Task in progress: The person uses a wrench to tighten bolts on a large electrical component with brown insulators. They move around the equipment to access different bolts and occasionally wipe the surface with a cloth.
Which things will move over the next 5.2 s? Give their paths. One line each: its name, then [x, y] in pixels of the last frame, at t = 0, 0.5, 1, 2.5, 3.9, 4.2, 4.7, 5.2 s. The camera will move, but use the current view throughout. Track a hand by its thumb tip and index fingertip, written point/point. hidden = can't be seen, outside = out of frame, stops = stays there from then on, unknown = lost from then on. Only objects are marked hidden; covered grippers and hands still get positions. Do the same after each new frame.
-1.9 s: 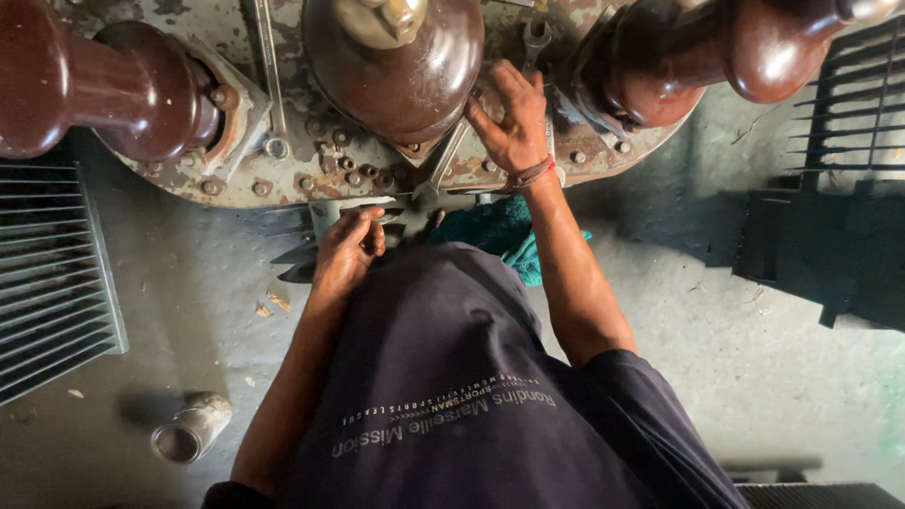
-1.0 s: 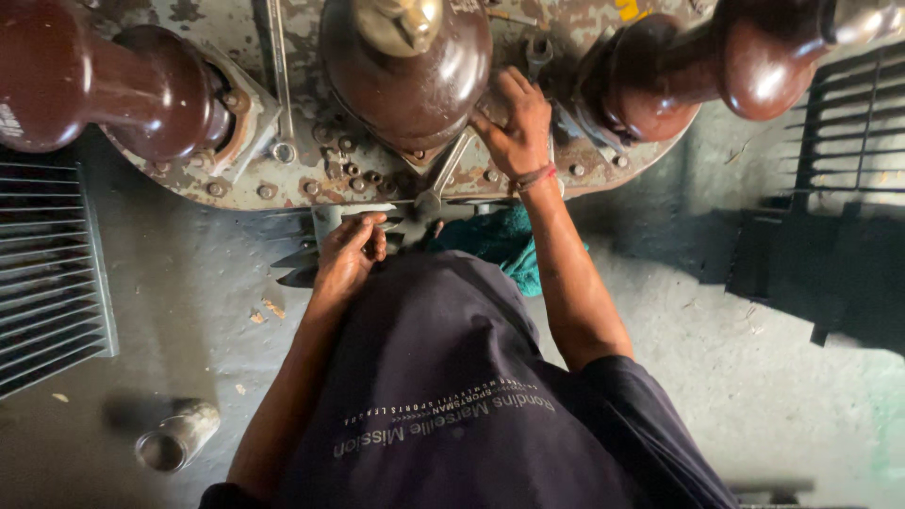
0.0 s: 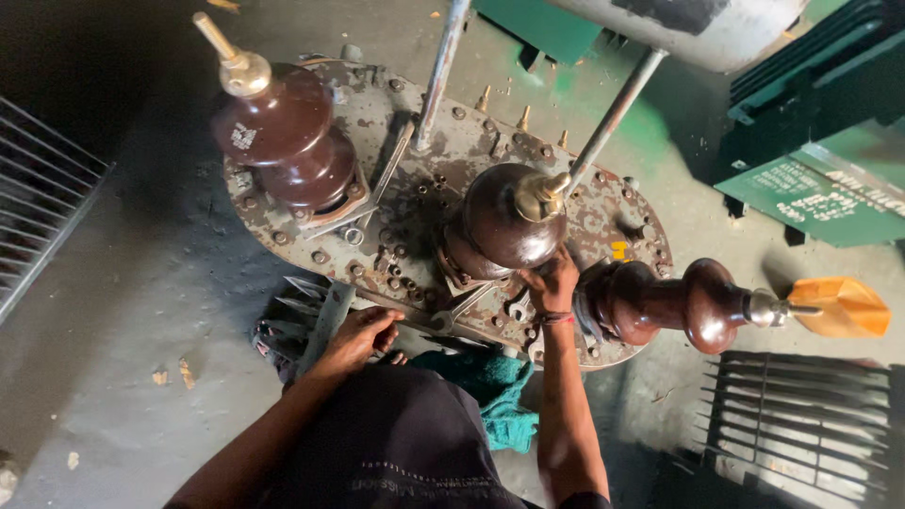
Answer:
left hand: [393, 314]/[402, 318] [393, 306]/[403, 310] [394, 307]/[402, 311] [390, 304]/[400, 309] [395, 259]/[399, 246] [416, 251]/[407, 257] [447, 221]/[445, 218] [445, 225]/[443, 200]
right hand: [516, 268]/[531, 249] [520, 266]/[533, 247] [517, 266]/[532, 243] [526, 259]/[543, 258] [527, 264]/[557, 235] [529, 260]/[560, 227] [531, 262]/[556, 229] [525, 261]/[544, 239]

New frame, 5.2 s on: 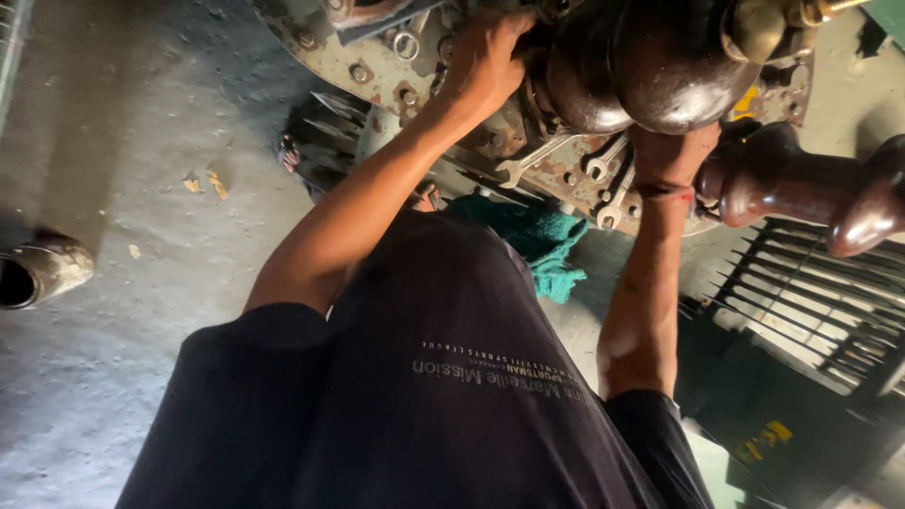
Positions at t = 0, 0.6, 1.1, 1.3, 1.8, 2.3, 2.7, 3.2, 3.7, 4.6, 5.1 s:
left hand: [531, 43]/[536, 1] [454, 111]/[470, 83] [520, 54]/[524, 28] [533, 57]/[551, 30] [519, 57]/[536, 36] [521, 46]/[541, 15] [530, 38]/outside [536, 27]/outside [527, 38]/[549, 18] [514, 35]/[535, 11] [506, 41]/[523, 7]
right hand: [628, 107]/[665, 78] [621, 109]/[659, 69] [632, 104]/[672, 74] [639, 107]/[663, 84] [617, 113]/[644, 115] [618, 106]/[642, 99] [631, 109]/[651, 91] [641, 103]/[660, 78] [633, 104]/[646, 83] [622, 106]/[637, 97] [613, 110]/[631, 88]

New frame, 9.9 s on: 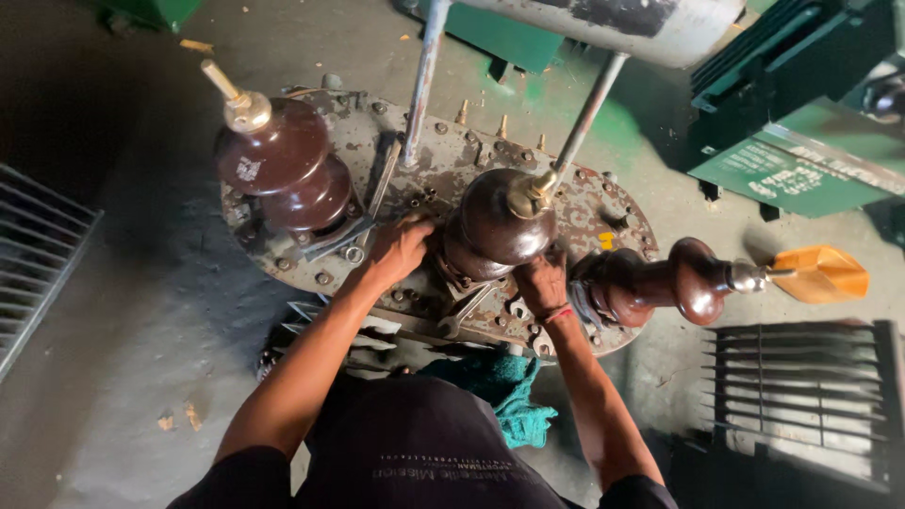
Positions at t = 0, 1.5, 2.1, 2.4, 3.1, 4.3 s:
left hand: [424, 241]/[435, 219] [403, 242]/[412, 234] [397, 238]/[406, 229] [430, 236]/[418, 228] [425, 242]/[419, 225] [427, 239]/[426, 227]
right hand: [514, 265]/[514, 251] [508, 271]/[508, 240] [499, 276]/[507, 254] [505, 281]/[502, 247] [490, 277]/[492, 249] [481, 273]/[482, 242]

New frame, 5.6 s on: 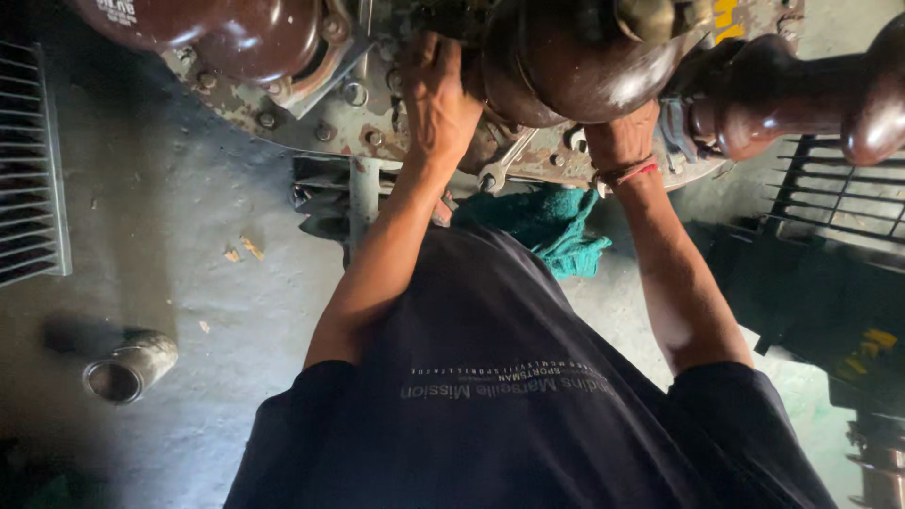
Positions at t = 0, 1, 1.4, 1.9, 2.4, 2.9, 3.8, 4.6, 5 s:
small metal hex nut: hidden hidden hidden [424, 191] [458, 196] [492, 201] [515, 204] [515, 197] [519, 196]
left hand: [481, 67]/[456, 36] [484, 74]/[475, 19] [470, 63]/[488, 19] [381, 162]/[435, 149] [434, 168]/[483, 167] [400, 88]/[403, 57] [497, 118]/[491, 107] [514, 131]/[508, 115] [513, 129]/[505, 118]
right hand: [585, 94]/[582, 80] [589, 76]/[591, 39] [589, 89]/[590, 57] [491, 205]/[504, 199] [457, 205]/[465, 185] [487, 209]/[500, 199] [512, 212]/[527, 208] [512, 206]/[526, 202] [517, 204]/[532, 199]

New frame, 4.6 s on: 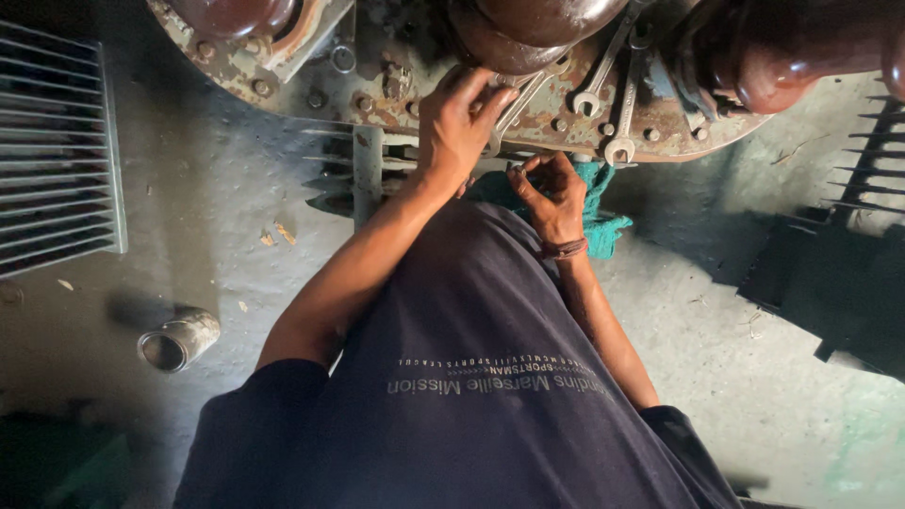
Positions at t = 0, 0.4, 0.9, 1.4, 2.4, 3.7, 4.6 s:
small metal hex nut: [515, 167] [520, 165] [516, 166] [517, 164] [542, 167] [526, 155] [533, 180]
left hand: [510, 93]/[504, 76] [506, 89]/[499, 78] [495, 81]/[498, 81] [512, 95]/[496, 85] [457, 93]/[454, 94] [445, 58]/[456, 32] [430, 152]/[438, 134]
right hand: [511, 176]/[527, 172] [517, 174]/[533, 168] [514, 174]/[531, 169] [518, 175]/[534, 167] [536, 172]/[551, 162] [526, 165]/[534, 153] [529, 187]/[539, 175]

